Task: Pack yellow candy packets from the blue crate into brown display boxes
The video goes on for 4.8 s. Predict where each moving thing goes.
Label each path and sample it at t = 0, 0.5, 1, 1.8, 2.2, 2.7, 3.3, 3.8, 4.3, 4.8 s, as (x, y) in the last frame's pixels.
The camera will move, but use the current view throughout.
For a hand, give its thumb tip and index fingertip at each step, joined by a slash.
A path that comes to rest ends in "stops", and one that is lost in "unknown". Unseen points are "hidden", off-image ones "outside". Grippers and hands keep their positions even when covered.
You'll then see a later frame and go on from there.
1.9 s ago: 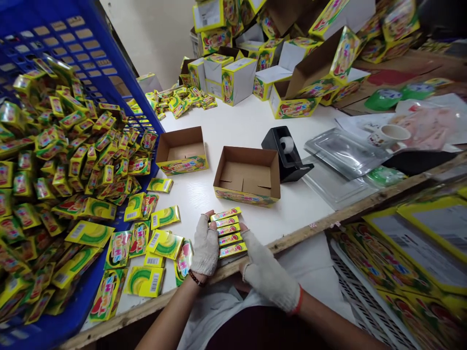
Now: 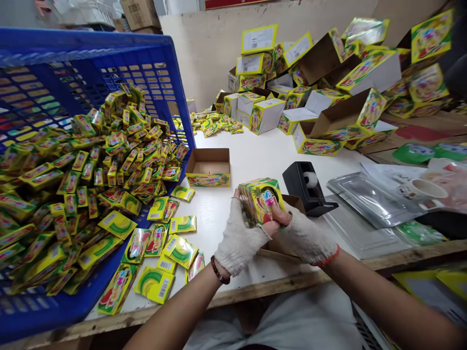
brown display box with yellow sides: (285, 222) (278, 230) (273, 231) (274, 239) stops
stack of yellow candy packets: (261, 202) (280, 224) (261, 253) (256, 250) stops
stack of yellow candy packets: hidden hidden hidden (193, 241) (219, 277) (203, 264) (203, 258) (205, 257) (202, 259) (202, 264)
left hand: (278, 223)/(241, 188) (269, 218)/(252, 187) (243, 237)/(235, 222) (180, 258)/(189, 241) (190, 266)/(189, 281) (190, 262)/(190, 265) (175, 263)/(171, 246) (187, 233)/(191, 218) (171, 262)/(178, 260) (162, 253)/(171, 245)
right hand: (270, 203)/(250, 189) (283, 234)/(262, 203) (246, 241)/(250, 245) unknown

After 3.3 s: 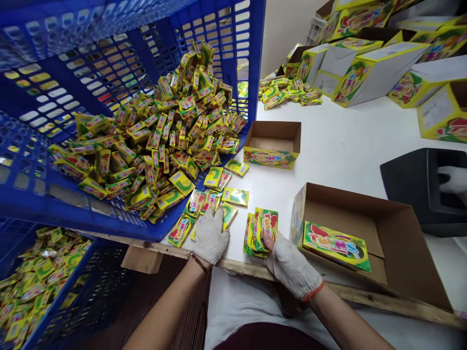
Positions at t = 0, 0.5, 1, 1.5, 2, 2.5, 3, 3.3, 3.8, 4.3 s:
stack of yellow candy packets: (262, 232) (262, 231) (261, 233) (263, 237) (237, 249) (233, 241) (233, 230) (236, 240) (238, 245) (402, 235)
left hand: (227, 228)/(223, 212) (240, 205)/(245, 192) (225, 225)/(231, 226) (221, 215)/(226, 211) (227, 212)/(224, 217) (224, 204)/(230, 210) (232, 209)/(233, 206) (224, 212)/(234, 213) (229, 217)/(235, 216) (298, 239)/(299, 226)
right hand: (264, 227)/(251, 215) (267, 232)/(262, 216) (266, 229)/(255, 211) (275, 234)/(252, 224) (256, 264)/(236, 235) (248, 254)/(236, 231) (246, 247)/(233, 213) (241, 264)/(248, 217) (237, 258)/(234, 223) (440, 271)/(354, 195)

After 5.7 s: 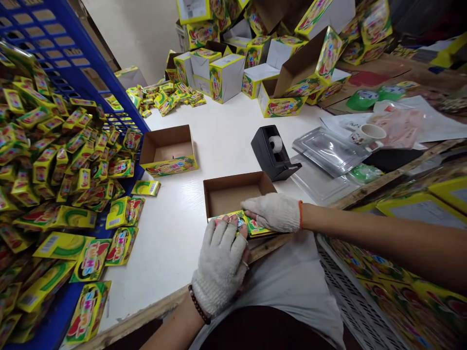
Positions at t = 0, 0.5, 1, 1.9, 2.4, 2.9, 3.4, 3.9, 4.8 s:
stack of yellow candy packets: hidden hidden (128, 251) (158, 261) (154, 284) (163, 270) (160, 258) (171, 245) (159, 274)
yellow candy packet: (88, 311) (88, 311) (88, 311) (88, 311) (138, 277) hidden hidden hidden hidden
left hand: (240, 249)/(249, 226) (253, 248)/(249, 231) (134, 261)/(132, 242) (144, 265)/(150, 258) (134, 296)/(130, 275) (124, 227)/(113, 212) (136, 238)/(149, 243) (161, 249)/(152, 236) (122, 264)/(148, 247)

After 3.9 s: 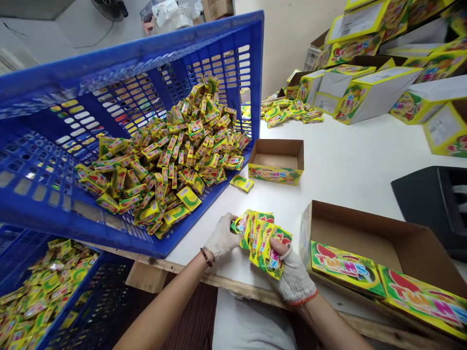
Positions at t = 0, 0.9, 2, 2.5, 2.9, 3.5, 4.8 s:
stack of yellow candy packets: (263, 241) (249, 258) (348, 229) (333, 243) stops
yellow candy packet: (242, 183) (242, 183) (242, 183) (242, 183) (240, 181) (243, 237) (241, 246)
yellow candy packet: hidden (190, 198) (190, 198) (190, 198) (190, 198) (190, 198) (213, 225)
left hand: (245, 238)/(239, 223) (230, 230)/(240, 230) (361, 322)/(361, 282) (318, 280)/(338, 265) (255, 196)/(258, 183) (225, 219)/(226, 207) (217, 237)/(215, 225)
right hand: (268, 236)/(256, 229) (251, 280)/(256, 233) (346, 230)/(330, 233) (316, 242)/(325, 247) (333, 220)/(321, 218) (248, 268)/(238, 245) (250, 250)/(246, 238)

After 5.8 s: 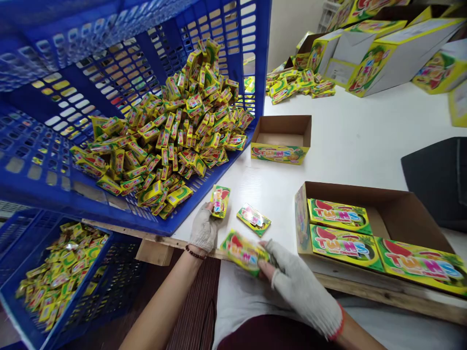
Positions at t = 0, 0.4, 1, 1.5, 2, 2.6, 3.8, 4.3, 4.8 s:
stack of yellow candy packets: hidden (241, 219) (251, 223) (253, 228) (244, 232) (239, 236) (242, 226) (246, 232) (313, 222)
yellow candy packet: (220, 201) (233, 215) hidden hidden hidden hidden hidden hidden hidden
yellow candy packet: (245, 253) (249, 224) hidden hidden hidden hidden hidden hidden hidden
left hand: (215, 200)/(216, 201) (238, 226)/(237, 217) (242, 220)/(247, 219) (192, 194)/(193, 195) (205, 172)/(200, 173) (233, 194)/(226, 189) (237, 200)/(235, 204) (240, 213)/(240, 204) (273, 207)/(271, 204)
right hand: (261, 259)/(255, 254) (258, 232)/(257, 215) (254, 224)/(252, 205) (254, 237)/(251, 223) (250, 241)/(244, 225) (247, 247)/(236, 221) (254, 244)/(239, 212) (250, 247)/(243, 212) (313, 249)/(300, 186)

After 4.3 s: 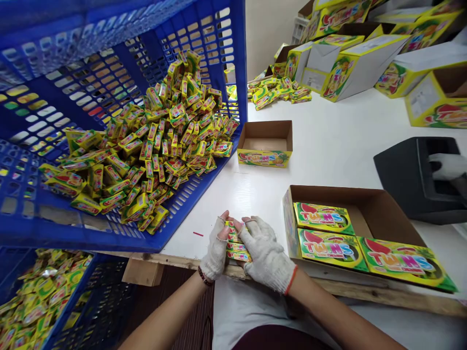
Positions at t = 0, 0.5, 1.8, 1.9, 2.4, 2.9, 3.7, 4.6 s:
stack of yellow candy packets: (236, 242) (319, 232) (397, 231) (397, 229) (374, 239) (377, 234) stops
yellow candy packet: hidden hidden hidden hidden (227, 143) (239, 152) (330, 204) (305, 217)
left hand: (229, 223)/(229, 212) (259, 216)/(258, 211) (361, 268)/(334, 226) (356, 248)/(337, 224) (348, 245)/(329, 229) (244, 140)/(242, 148) (353, 266)/(344, 239) (356, 274)/(341, 243)
right hand: (242, 256)/(232, 220) (297, 260)/(282, 194) (345, 223)/(340, 223) (341, 211)/(349, 228) (327, 217)/(328, 230) unknown

